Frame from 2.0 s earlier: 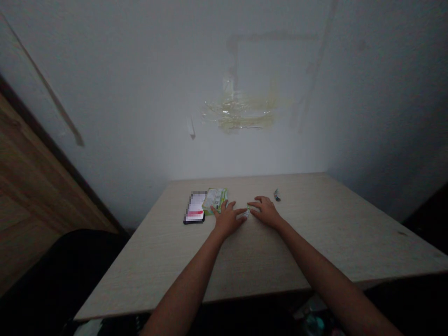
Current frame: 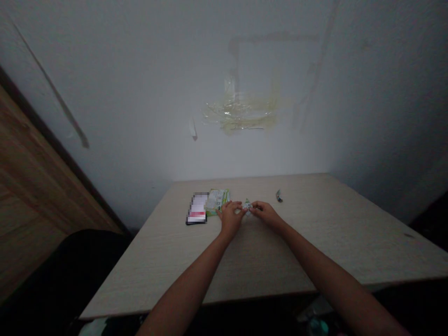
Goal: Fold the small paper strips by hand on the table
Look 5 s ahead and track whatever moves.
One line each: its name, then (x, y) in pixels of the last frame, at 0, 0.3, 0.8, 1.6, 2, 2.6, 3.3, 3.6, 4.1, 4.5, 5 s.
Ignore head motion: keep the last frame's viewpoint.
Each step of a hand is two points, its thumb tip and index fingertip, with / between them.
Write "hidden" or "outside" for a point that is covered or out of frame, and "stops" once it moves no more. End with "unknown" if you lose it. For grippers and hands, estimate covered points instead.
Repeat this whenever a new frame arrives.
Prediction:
small bundle of folded paper strips: (279, 196) (279, 196) (279, 196) (279, 196) (279, 196) (279, 196) (279, 196) (279, 196) (273, 196) (263, 200) (260, 202)
right hand: (249, 209)/(249, 211) (249, 209)/(249, 211) (249, 209)/(249, 212) (250, 209)/(249, 211) (250, 209)/(249, 212) (250, 208)/(249, 211) (251, 208)/(251, 209) (266, 202)/(264, 200) (276, 202)/(274, 200) (269, 201)/(265, 199) (264, 205)/(264, 202)

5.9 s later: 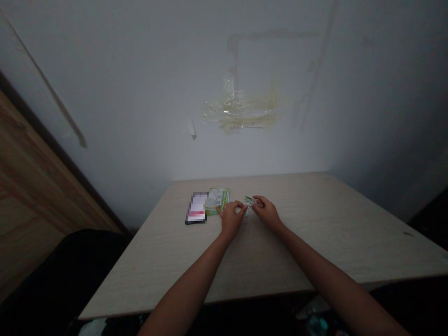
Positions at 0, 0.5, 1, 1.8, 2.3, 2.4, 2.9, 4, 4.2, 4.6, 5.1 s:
small bundle of folded paper strips: (251, 201) (250, 203) (247, 204) (246, 205) (247, 205) (247, 205) (247, 207) (250, 209) stops
left hand: (246, 206)/(245, 209) (243, 205)/(243, 209) (242, 205)/(241, 208) (242, 205)/(242, 207) (243, 206)/(243, 208) (243, 206)/(243, 209) (241, 207)/(242, 207) (244, 215)/(245, 205) stops
right hand: (253, 205)/(253, 197) (253, 204)/(250, 201) (250, 207)/(249, 199) (247, 209)/(249, 201) (247, 211)/(248, 202) (247, 211)/(248, 202) (250, 210)/(249, 202) (252, 212)/(250, 204) (253, 212)/(251, 204) (253, 213)/(250, 205) (254, 213)/(251, 209)

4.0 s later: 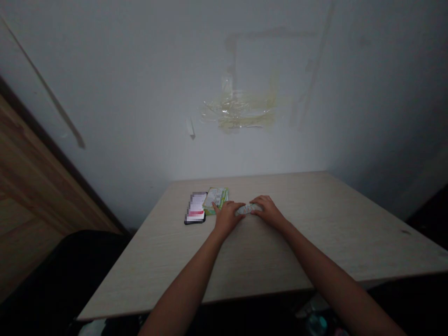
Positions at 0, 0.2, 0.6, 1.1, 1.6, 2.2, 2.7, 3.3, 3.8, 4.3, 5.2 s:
green and white folded paper strip: (247, 209) (247, 208) (247, 209) (247, 210) (247, 210) (247, 209) (247, 209) (246, 208) (246, 209) (263, 196) (270, 195)
small bundle of folded paper strips: (249, 208) (248, 208) (248, 209) (248, 210) (248, 210) (248, 209) (248, 209) (247, 208) (247, 209) (263, 197) (270, 195)
right hand: (251, 212)/(249, 203) (252, 211)/(250, 204) (252, 213)/(249, 205) (253, 212)/(250, 208) (252, 213)/(250, 208) (253, 212)/(250, 207) (253, 211)/(250, 207) (252, 210)/(249, 206) (254, 209)/(251, 208) (269, 199)/(268, 199) (274, 198)/(273, 199)

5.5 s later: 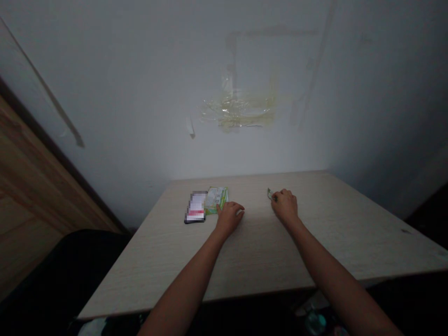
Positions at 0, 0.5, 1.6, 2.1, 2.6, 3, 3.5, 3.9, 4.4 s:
green and white printed paper sheet: (216, 198) (216, 198) (216, 198) (219, 198) (220, 198) (221, 199) (222, 200) (230, 201) (238, 205)
left hand: (242, 212)/(244, 210) (240, 210)/(242, 209) (232, 207)/(227, 200) (231, 207)/(231, 204) (231, 205)/(229, 208) (228, 204)/(227, 204) (234, 207)/(230, 209) (242, 209)/(239, 208) (251, 215)/(249, 217)
right hand: (274, 198)/(273, 198) (266, 200)/(263, 196) (251, 211)/(246, 205) (251, 211)/(246, 205) (252, 212)/(246, 205) (252, 211)/(246, 205) (252, 212)/(246, 205) (253, 212)/(247, 201) (252, 212)/(246, 208)

